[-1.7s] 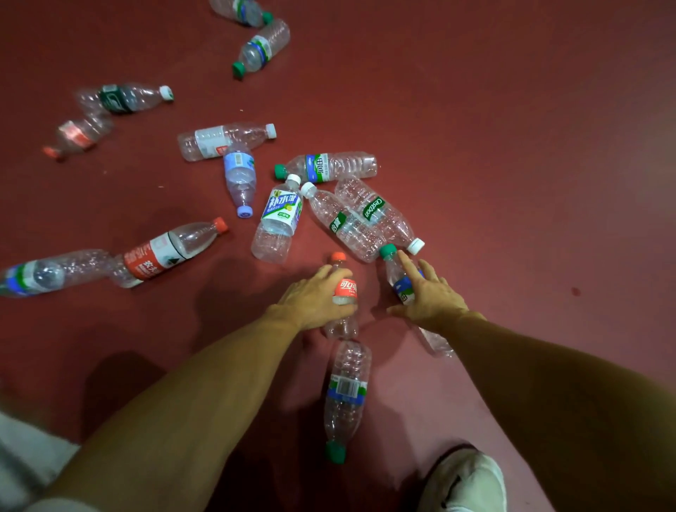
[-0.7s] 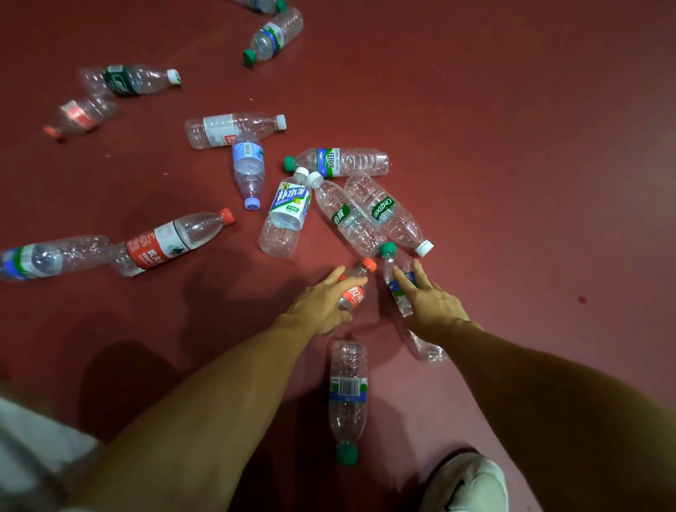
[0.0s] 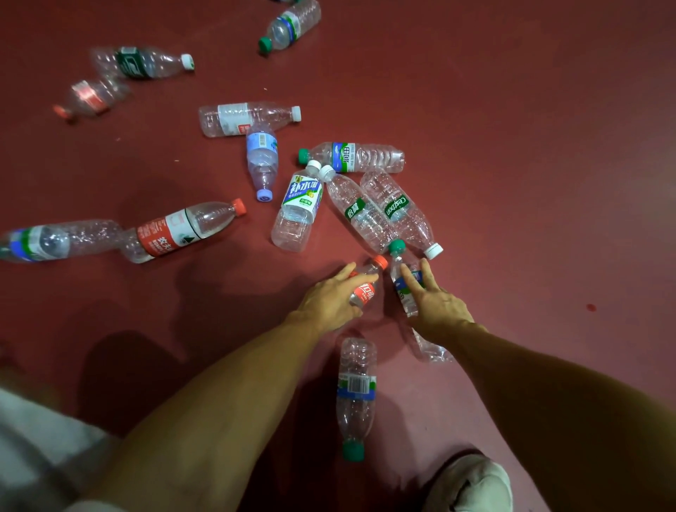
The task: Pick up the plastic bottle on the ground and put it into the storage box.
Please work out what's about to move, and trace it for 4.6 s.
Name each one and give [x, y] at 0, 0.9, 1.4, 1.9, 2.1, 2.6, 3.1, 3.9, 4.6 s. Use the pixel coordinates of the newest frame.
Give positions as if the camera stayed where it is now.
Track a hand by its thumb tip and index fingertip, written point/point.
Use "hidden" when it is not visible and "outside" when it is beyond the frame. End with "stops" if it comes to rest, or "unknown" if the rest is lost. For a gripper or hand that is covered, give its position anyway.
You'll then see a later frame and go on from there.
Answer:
small clear bottle with red cap and red label: [360, 291] [238, 62] hidden hidden hidden hidden hidden hidden hidden
clear bottle with green cap and blue-green label: [415, 300] [464, 66] hidden hidden hidden hidden hidden hidden hidden
left hand: [359, 312]/[374, 273] [260, 131]/[274, 4] unknown
right hand: [410, 310]/[402, 261] [475, 86]/outside unknown

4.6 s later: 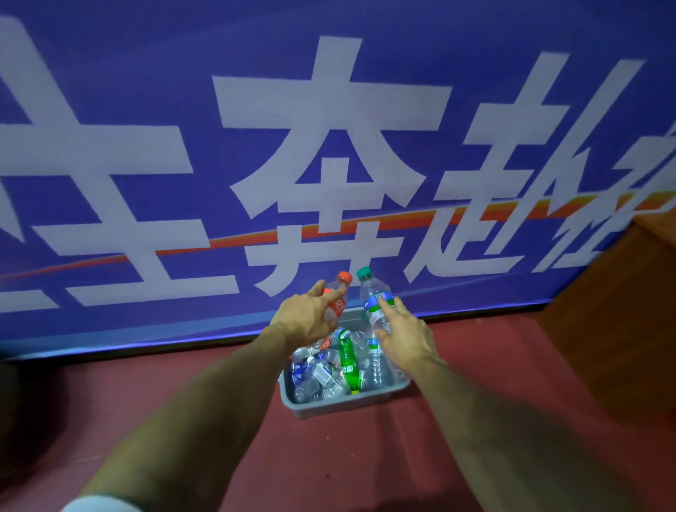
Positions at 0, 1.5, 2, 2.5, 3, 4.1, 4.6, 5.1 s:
clear bottle with green cap and blue-green label: [382, 319] [375, 353] [375, 353] hidden hidden hidden hidden hidden
left hand: [334, 318]/[342, 283] [357, 317]/[352, 302] [426, 268]/[438, 230] outside unknown
right hand: [377, 326]/[381, 294] [375, 327]/[379, 304] [453, 297]/[473, 266] outside unknown

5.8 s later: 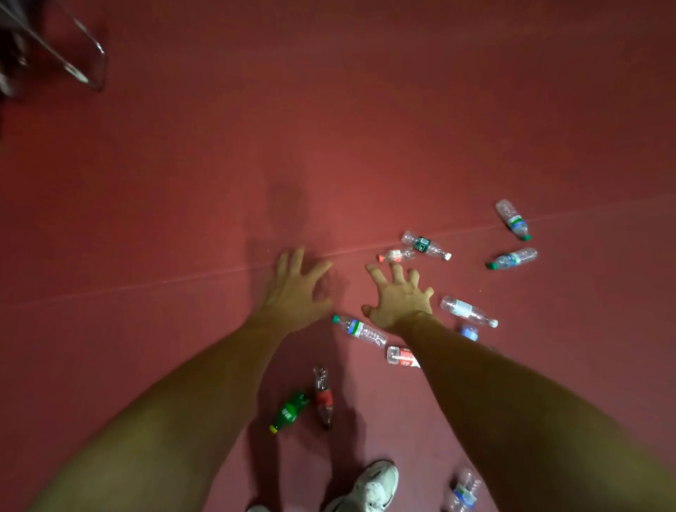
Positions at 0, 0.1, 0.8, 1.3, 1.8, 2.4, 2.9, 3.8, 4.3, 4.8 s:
green soda bottle with yellow cap: [290, 411] [290, 411] [290, 411] [294, 410] [293, 406] [293, 407] [292, 405] [93, 366] outside outside
clear cola bottle with black cap and red label: [323, 396] [323, 396] [323, 396] [323, 396] [320, 397] [319, 393] [320, 390] [142, 327] outside outside
left hand: [331, 296]/[330, 257] [322, 313]/[319, 277] [305, 404]/[299, 374] [299, 419]/[301, 391] [294, 413]/[296, 387] [297, 414]/[295, 387] [296, 413]/[296, 388] [112, 377]/[93, 337] outside outside
right hand: [364, 307]/[371, 261] [353, 317]/[358, 272] [314, 384]/[315, 357] [318, 404]/[321, 376] [312, 405]/[312, 381] [314, 403]/[309, 377] [317, 407]/[312, 375] [149, 362]/[108, 297] outside outside

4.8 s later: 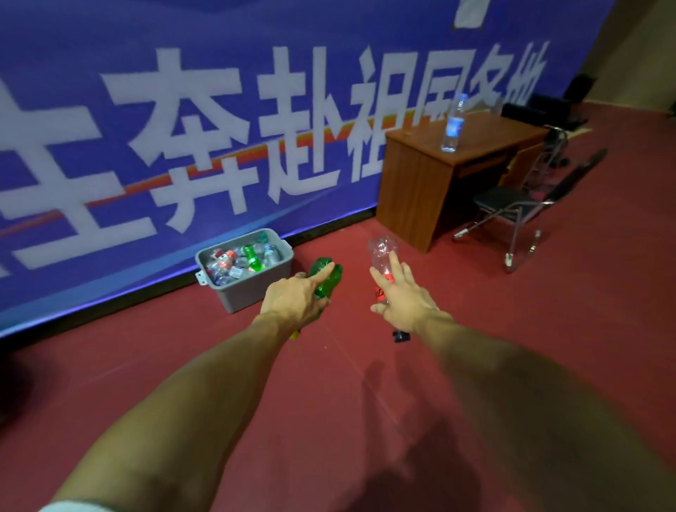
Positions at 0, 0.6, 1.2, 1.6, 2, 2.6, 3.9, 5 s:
green soda bottle with yellow cap: [317, 289] [222, 202] [212, 162] [209, 154] [210, 169] [234, 232] hidden hidden
clear cola bottle with black cap and red label: [390, 289] [271, 187] [252, 149] [242, 148] [235, 159] [253, 227] [239, 183] hidden
left hand: [332, 297]/[336, 261] [235, 206]/[230, 181] [220, 163]/[211, 146] [219, 156]/[209, 142] [217, 172]/[210, 160] [240, 234]/[229, 224] [276, 146]/[281, 136] [494, 371]/[547, 378]
right hand: [379, 307]/[376, 267] [266, 209]/[267, 181] [248, 166]/[244, 148] [238, 161]/[235, 147] [233, 171]/[231, 159] [249, 232]/[251, 217] [293, 155]/[304, 141] [489, 414]/[557, 432]

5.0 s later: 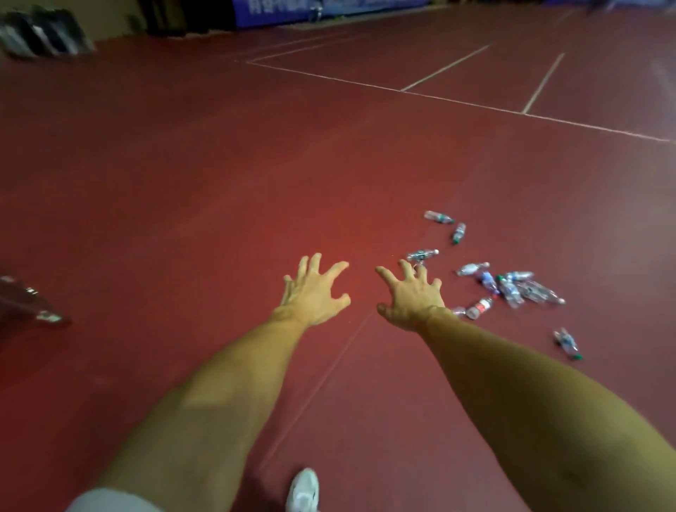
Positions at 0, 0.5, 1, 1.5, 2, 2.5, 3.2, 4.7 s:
left hand: [341, 296]/[339, 261] [431, 229]/[433, 208] [532, 203]/[533, 187] [576, 189]/[575, 176] [586, 183]/[581, 171] [567, 243]/[559, 232] [533, 311]/[530, 300] [527, 309]/[523, 298]
right hand: [372, 305]/[374, 264] [468, 245]/[475, 221] [563, 215]/[572, 197] [604, 201]/[609, 184] [606, 193]/[606, 177] [588, 249]/[588, 235] [549, 323]/[552, 308] [544, 331]/[548, 317]

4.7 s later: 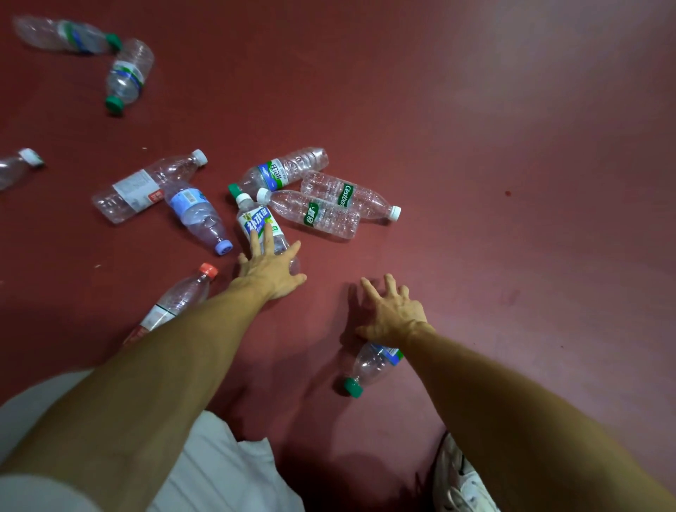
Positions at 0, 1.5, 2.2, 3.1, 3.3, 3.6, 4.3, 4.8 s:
clear bottle with white cap and blue-white label: [264, 232] [272, 251] [272, 258] outside hidden hidden hidden hidden
clear bottle with green cap and blue-green label: [382, 356] [369, 310] [357, 289] outside hidden hidden hidden hidden
left hand: [306, 275]/[297, 238] [304, 299]/[303, 267] [290, 303]/[283, 262] outside unknown
right hand: [356, 330]/[363, 276] [355, 311]/[366, 287] [355, 301]/[363, 256] outside unknown

